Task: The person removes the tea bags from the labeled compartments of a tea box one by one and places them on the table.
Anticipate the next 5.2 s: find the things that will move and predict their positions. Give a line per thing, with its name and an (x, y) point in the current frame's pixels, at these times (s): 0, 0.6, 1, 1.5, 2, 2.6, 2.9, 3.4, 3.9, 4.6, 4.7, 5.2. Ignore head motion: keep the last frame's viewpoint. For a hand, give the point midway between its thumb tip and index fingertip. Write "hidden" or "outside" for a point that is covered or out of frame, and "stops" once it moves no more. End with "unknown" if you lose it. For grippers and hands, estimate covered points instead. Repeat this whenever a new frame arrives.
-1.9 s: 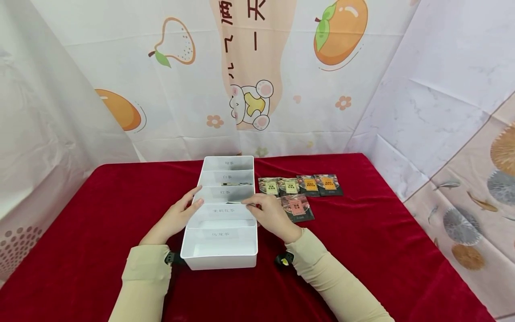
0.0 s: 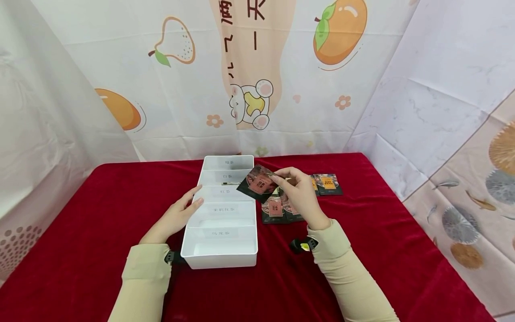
red tea bag: (258, 183) (271, 183) (281, 183) (298, 182) (310, 183) (315, 189) (316, 194) (318, 200) (318, 204) stops
right hand: (271, 177) (282, 172) (291, 168) (305, 161) (314, 162) (318, 170) (319, 176) (321, 184) (321, 188) (322, 187) (322, 187) (318, 179)

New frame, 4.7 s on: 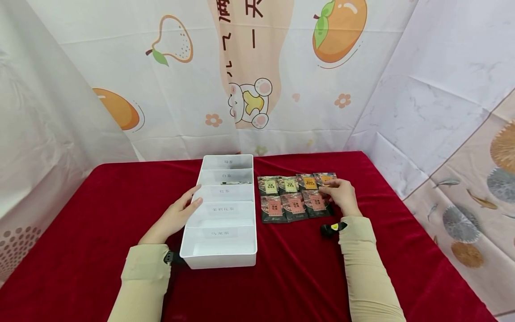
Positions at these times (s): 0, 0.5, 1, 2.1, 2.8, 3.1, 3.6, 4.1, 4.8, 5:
right hand: (322, 186) (318, 178) (308, 169) (263, 174) (239, 183) (239, 184) (240, 182) (241, 185) (245, 179) (248, 176)

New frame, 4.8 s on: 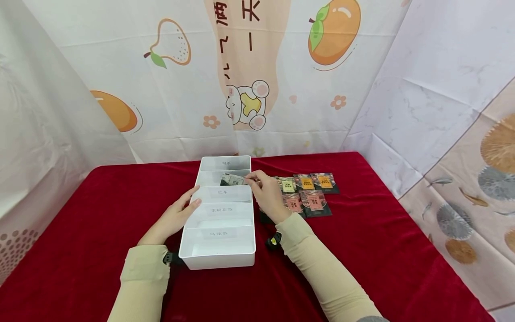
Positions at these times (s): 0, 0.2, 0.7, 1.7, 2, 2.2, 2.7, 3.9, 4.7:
white tea bag: (234, 180) (237, 178) (246, 177) (286, 179) (297, 184) (306, 187) (320, 192) (338, 195) (335, 200)
right hand: (243, 179) (246, 177) (261, 172) (298, 167) (308, 170) (315, 173) (328, 178) (342, 183) (337, 188)

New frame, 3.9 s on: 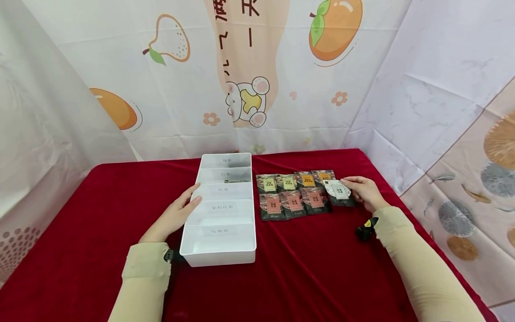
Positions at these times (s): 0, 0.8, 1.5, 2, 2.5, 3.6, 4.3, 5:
right hand: (343, 181) (338, 186) (342, 184) (349, 177) (344, 157) (283, 151) (249, 162) (241, 170)

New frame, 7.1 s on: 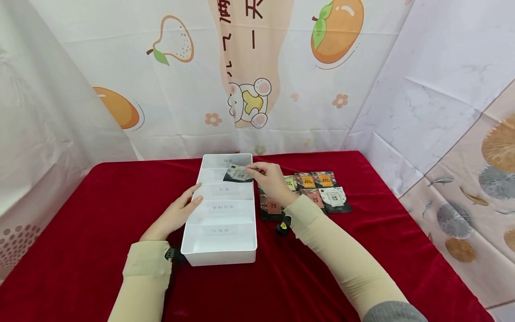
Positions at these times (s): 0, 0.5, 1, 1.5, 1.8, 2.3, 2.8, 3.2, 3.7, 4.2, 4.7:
white tea bag: (238, 174) (249, 168) (268, 180) (278, 207) (278, 221) (279, 233) stops
right hand: (242, 170) (256, 163) (278, 171) (280, 192) (278, 205) (275, 220) (277, 220) (269, 201) (254, 174) (243, 167) (235, 168)

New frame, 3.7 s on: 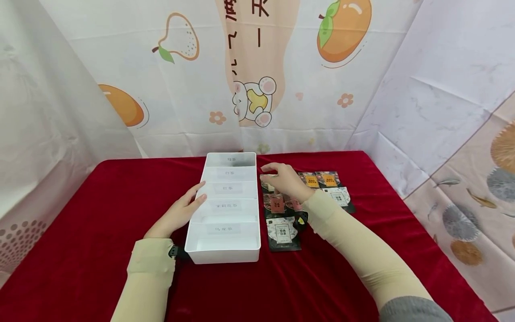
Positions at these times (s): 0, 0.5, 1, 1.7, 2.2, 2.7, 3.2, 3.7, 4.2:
right hand: (258, 174) (247, 166) (239, 167) (240, 170) (240, 168) (240, 169) (241, 166) (241, 159) (242, 148)

